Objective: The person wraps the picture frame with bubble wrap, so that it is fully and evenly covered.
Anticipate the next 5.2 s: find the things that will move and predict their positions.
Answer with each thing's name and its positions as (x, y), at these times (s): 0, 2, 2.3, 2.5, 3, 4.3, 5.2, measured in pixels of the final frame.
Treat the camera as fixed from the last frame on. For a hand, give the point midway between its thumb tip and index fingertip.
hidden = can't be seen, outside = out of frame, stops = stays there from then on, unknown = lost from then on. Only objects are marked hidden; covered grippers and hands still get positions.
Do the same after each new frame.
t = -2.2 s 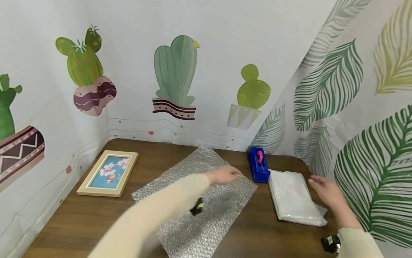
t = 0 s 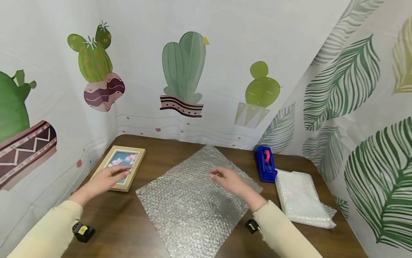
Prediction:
wooden picture frame with flower print: (120, 167) (119, 167) (122, 161) (135, 155) (164, 153) (205, 186) (204, 188)
right hand: (210, 174) (133, 185) (140, 177) (152, 169) (181, 169) (222, 204) (221, 203)

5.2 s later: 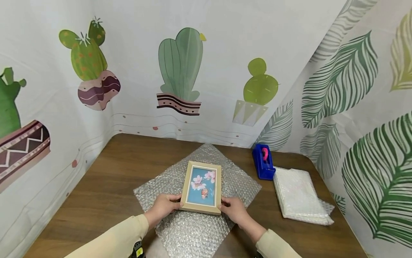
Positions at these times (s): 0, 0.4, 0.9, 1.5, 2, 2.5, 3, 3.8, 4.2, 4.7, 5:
clear bubble wrap sheet: (197, 217) (197, 217) (197, 217) (197, 217) (197, 217) (197, 215) (200, 197) (201, 189) stops
left hand: (183, 200) (183, 200) (184, 196) (187, 193) (187, 194) (188, 194) (185, 191) (186, 183) (180, 182) (186, 185) (167, 196)
right hand: (219, 202) (219, 201) (218, 212) (206, 248) (207, 250) (204, 242) (205, 205) (209, 190) (211, 189) stops

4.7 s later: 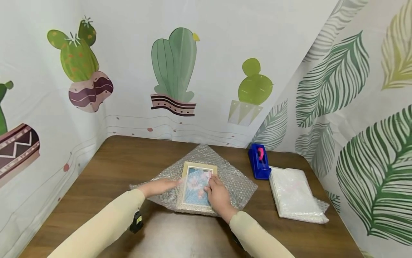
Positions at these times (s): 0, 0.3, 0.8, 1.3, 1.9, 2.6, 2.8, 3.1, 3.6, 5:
left hand: (181, 187) (162, 198) (193, 189) (201, 198) (202, 199) unknown
right hand: (208, 190) (209, 190) (208, 190) (207, 186) (204, 186) (223, 159) (226, 158) (220, 160) (208, 154) (200, 180)

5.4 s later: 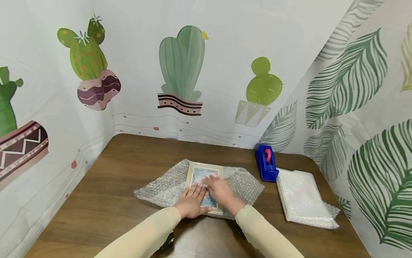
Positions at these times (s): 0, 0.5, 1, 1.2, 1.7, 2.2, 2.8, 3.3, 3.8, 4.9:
clear bubble wrap sheet: (203, 188) (202, 189) (202, 189) (202, 189) (203, 190) (202, 188) (202, 189) (200, 188) (196, 187) (195, 186)
right hand: (205, 184) (207, 186) (208, 188) (209, 187) (231, 163) (241, 174) (241, 168) (222, 163) (215, 161) (210, 167)

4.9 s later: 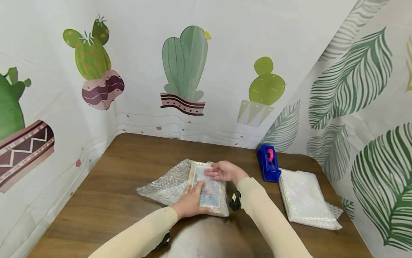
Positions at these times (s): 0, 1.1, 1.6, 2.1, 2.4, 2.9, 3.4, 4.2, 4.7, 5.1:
left hand: (208, 196) (208, 199) (209, 199) (208, 200) (208, 200) (208, 203) (208, 203) (208, 202) (208, 200) (199, 199)
right hand: (212, 167) (223, 211) (217, 210) (227, 212) (225, 209) (213, 210) (219, 196) (208, 175) (205, 177) (204, 177)

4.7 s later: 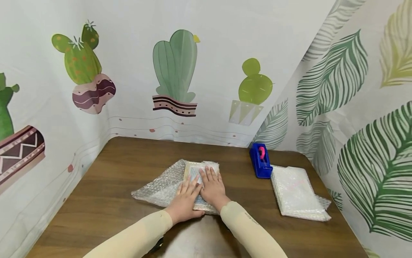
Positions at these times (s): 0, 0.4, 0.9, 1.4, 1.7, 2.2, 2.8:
clear bubble wrap sheet: (191, 186) (190, 186) (189, 187) (190, 186) (191, 185) (191, 185) (199, 184)
left hand: (203, 199) (194, 199) (173, 215) (178, 207) (177, 195) (171, 186) (200, 195)

